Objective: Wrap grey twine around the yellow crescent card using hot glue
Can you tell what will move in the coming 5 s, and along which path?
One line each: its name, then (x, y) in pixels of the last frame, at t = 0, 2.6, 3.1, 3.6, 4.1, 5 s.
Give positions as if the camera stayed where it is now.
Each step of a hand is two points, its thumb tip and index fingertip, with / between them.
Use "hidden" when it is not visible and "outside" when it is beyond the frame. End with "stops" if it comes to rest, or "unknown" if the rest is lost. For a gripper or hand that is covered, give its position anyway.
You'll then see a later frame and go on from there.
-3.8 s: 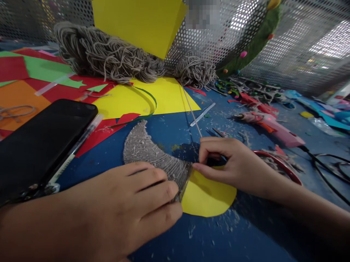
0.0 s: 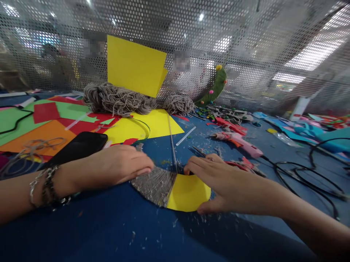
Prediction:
yellow crescent card partly wrapped in twine: (168, 190) (166, 177) stops
pink hot glue gun: (238, 142) (242, 127) (224, 136) (222, 137) stops
left hand: (151, 169)/(147, 170) (163, 171)/(162, 176) (163, 173)/(161, 178) (164, 168)/(162, 173) (162, 168)/(167, 175) (164, 167)/(161, 174)
right hand: (197, 211)/(185, 176) (239, 129)/(248, 139) (214, 147)/(229, 146) (215, 148)/(231, 148) (216, 149)/(230, 147) (214, 150)/(229, 149)

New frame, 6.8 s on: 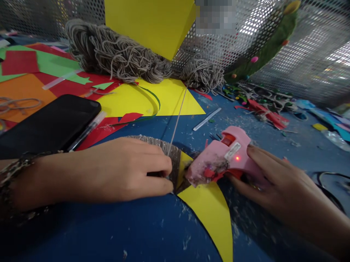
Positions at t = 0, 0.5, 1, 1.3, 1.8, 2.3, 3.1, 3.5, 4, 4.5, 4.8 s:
yellow crescent card partly wrapped in twine: (177, 171) (177, 171) (176, 171) (176, 171) (177, 172) (176, 172) (177, 173) (177, 173) (175, 170) (170, 181) (170, 181)
pink hot glue gun: (226, 157) (229, 153) (231, 147) (232, 145) (234, 143) (233, 138) (237, 140) (286, 119) (282, 131) (282, 137) (282, 137)
grey twine strand: (177, 122) (177, 122) (177, 122) (177, 122) (177, 122) (177, 122) (177, 122) (177, 122) (177, 122) (189, 118) (188, 118)
left hand: (166, 183)/(163, 187) (165, 182)/(164, 186) (166, 180)/(164, 185) (163, 178)/(163, 185) (161, 176)/(163, 185) (156, 178)/(164, 185) (156, 178)/(164, 185) (157, 184)/(170, 188) (156, 179)/(170, 139) (145, 184)/(163, 154) (148, 183)/(164, 171)
right hand: (229, 172)/(237, 167) (233, 168)/(258, 178) (236, 164)/(260, 175) (236, 160)/(257, 170) (238, 158)/(255, 164) (234, 153)/(245, 154) (236, 159)/(261, 167) (273, 133)/(304, 138) (276, 132)/(279, 132) (186, 151)/(178, 153) (186, 150)/(185, 155)

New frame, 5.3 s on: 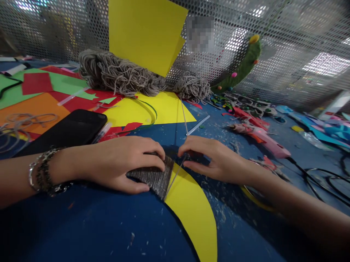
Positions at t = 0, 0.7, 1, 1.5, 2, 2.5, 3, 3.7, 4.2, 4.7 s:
grey twine strand: (186, 127) (184, 131) (183, 131) (183, 132) (183, 131) (184, 131) (184, 132) (184, 131) (183, 130) (176, 136)
left hand: (148, 184)/(163, 172) (134, 233)/(163, 202) (132, 231)/(164, 200) (132, 220)/(164, 206) (130, 216)/(163, 207) (134, 213)/(164, 206) (134, 212)/(163, 206) (132, 222)/(162, 202) (132, 217)/(164, 206) (130, 215)/(167, 206)
right hand: (184, 161)/(180, 160) (180, 161)/(182, 164) (178, 161)/(180, 163) (177, 158)/(179, 161) (175, 157)/(178, 159) (175, 155)/(178, 158) (174, 154)/(178, 158) (174, 156)/(178, 158) (173, 155)/(180, 158) (196, 137)/(192, 137)

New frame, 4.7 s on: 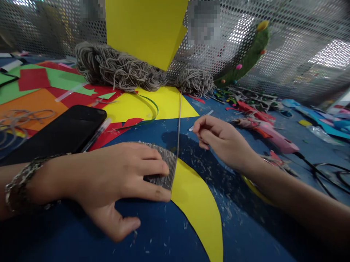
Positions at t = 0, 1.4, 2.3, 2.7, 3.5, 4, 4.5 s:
yellow crescent card partly wrapped in twine: (173, 177) (193, 141) (180, 182) stops
grey twine strand: (179, 131) (212, 119) (191, 129) (184, 115) (204, 113) (208, 90) (171, 79)
left hand: (133, 213)/(170, 203) (178, 133)/(176, 127) (191, 133)/(183, 129) (206, 98)/(200, 98) (224, 136)/(222, 171) (193, 133)/(183, 152) (172, 106)/(172, 108)
right hand: (199, 132)/(196, 132) (240, 110)/(222, 120) (245, 126)/(233, 131) (239, 133)/(227, 140) (184, 92)/(182, 87) outside outside

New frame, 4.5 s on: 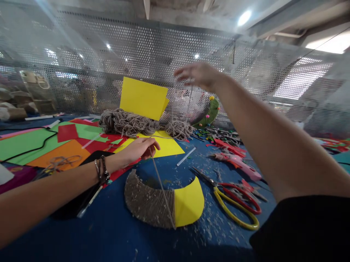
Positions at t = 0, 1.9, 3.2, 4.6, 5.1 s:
yellow crescent card partly wrapped in twine: (169, 208) (166, 201) stops
pink hot glue gun: (236, 163) hidden (188, 181) (188, 168) (187, 168)
grey twine strand: (159, 133) (152, 161) stops
left hand: (160, 150)/(161, 150) (151, 212)/(163, 201) (153, 209)/(164, 208) stops

